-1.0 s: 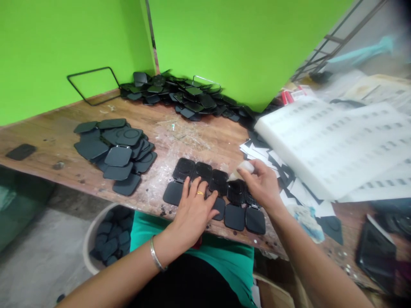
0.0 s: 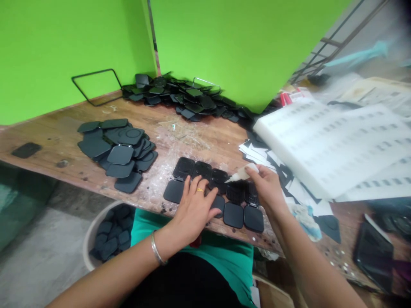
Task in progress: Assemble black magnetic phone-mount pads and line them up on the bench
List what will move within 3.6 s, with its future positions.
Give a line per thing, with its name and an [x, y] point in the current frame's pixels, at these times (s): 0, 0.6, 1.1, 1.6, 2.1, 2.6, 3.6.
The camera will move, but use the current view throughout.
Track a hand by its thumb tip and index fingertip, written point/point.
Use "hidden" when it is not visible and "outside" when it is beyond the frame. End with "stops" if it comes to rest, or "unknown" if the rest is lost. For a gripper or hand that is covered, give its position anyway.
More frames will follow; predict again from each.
white glue bottle: [243, 174] [221, 157] [222, 161] [205, 156] [222, 165] [204, 154] [183, 152]
left hand: [216, 208]/[216, 188] [199, 202]/[198, 186] [199, 202]/[199, 186] [199, 203]/[199, 186] [200, 199]/[198, 186] [180, 192]/[182, 180] [182, 194]/[182, 183]
right hand: [245, 166]/[246, 169] [223, 150]/[224, 153] [219, 157]/[224, 160] [202, 153]/[207, 156] [222, 159]/[225, 162] [205, 146]/[208, 149] [179, 152]/[184, 153]

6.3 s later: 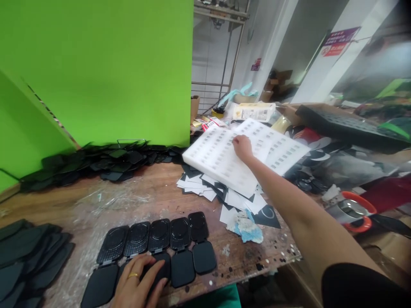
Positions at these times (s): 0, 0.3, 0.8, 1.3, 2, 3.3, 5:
silver magnet ring: hidden hidden [225, 137] [196, 219] [195, 225] stops
silver magnet ring: hidden hidden hidden hidden hidden [258, 141] [179, 232]
left hand: [160, 277]/[163, 262] [178, 269]/[185, 252] [202, 264]/[197, 243] [203, 265]/[198, 242] [200, 261]/[197, 242] [183, 268]/[179, 248] [186, 263]/[181, 247]
right hand: [232, 141]/[231, 144] [223, 137]/[226, 144] [228, 141]/[225, 137] [201, 213]/[201, 213] [214, 195]/[212, 197] [259, 140]/[257, 135] [252, 143]/[250, 143]

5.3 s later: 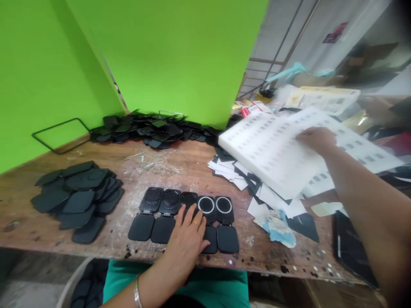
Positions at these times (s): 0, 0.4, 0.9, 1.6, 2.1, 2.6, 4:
silver magnet ring: hidden [252, 152] [190, 199] stops
left hand: [210, 239]/[205, 219] [204, 241]/[202, 217] [190, 239]/[189, 221] [188, 233]/[189, 219] [187, 232]/[189, 218] [188, 231]/[189, 218] [171, 230]/[172, 216]
right hand: [298, 136]/[300, 136] [258, 150]/[257, 147] [191, 193]/[192, 194] [237, 151]/[233, 152] [283, 129]/[280, 129] [282, 127]/[281, 126] [191, 177]/[186, 177]

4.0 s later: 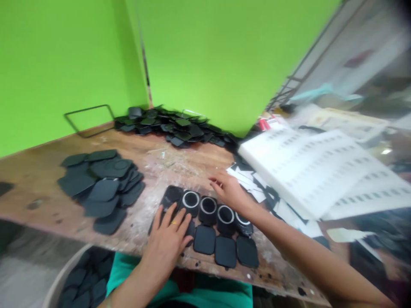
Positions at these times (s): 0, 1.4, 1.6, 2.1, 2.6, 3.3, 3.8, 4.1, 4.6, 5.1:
silver magnet ring: hidden hidden [313, 138] [230, 164] [172, 197] stops
right hand: [214, 181]/[208, 180] [308, 145]/[308, 141] [322, 140]/[319, 136] [234, 163]/[235, 161] [178, 190]/[176, 193] [199, 203]/[195, 206] [268, 231]/[264, 232] [265, 212]/[259, 213] [250, 180]/[248, 184] [246, 180]/[244, 183]

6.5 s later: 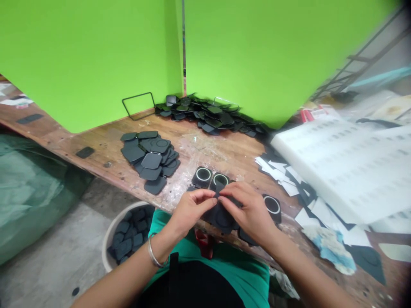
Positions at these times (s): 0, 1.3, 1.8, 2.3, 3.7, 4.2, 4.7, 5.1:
black adhesive cover pad: hidden [187, 209] [188, 211] [189, 213] [243, 266] [218, 256] [221, 306] [179, 248]
black adhesive cover pad: hidden [230, 205] [231, 211] [226, 214] outside outside outside [226, 227]
white backing paper: hidden [232, 182] [219, 191] [219, 192] [305, 273] hidden hidden hidden
left hand: [219, 200]/[218, 197] [221, 191]/[217, 191] unknown
right hand: [223, 196]/[219, 197] [244, 213]/[244, 196] [243, 210]/[239, 203] [242, 214]/[234, 212] outside unknown

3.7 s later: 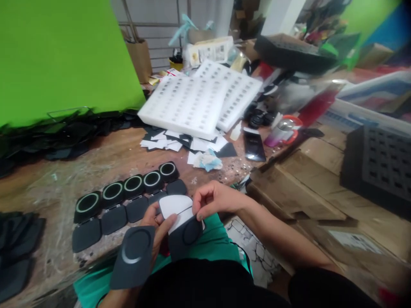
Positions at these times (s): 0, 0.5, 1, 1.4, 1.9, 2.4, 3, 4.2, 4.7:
silver magnet ring: [87, 202] [87, 202] [87, 202] [87, 202] [87, 202] [72, 213] [74, 220] hidden hidden
black hinged phone mount: [87, 221] [87, 221] [87, 221] [87, 221] [87, 226] [61, 236] [67, 254] [73, 264] [76, 262]
black adhesive cover pad: [133, 256] [86, 285] outside outside [79, 259] [28, 284] outside outside outside
black adhesive cover pad: [186, 236] [188, 235] [190, 235] [105, 244] [105, 203] [97, 202] [73, 224] [74, 236] [78, 236]
left hand: [178, 212]/[168, 199] [143, 221]/[141, 213] [162, 259]/[159, 240] [97, 255]/[101, 253] [92, 232]/[68, 221] [58, 236]/[59, 235] [52, 248]/[67, 236] [58, 255]/[78, 237] [64, 249]/[80, 237]

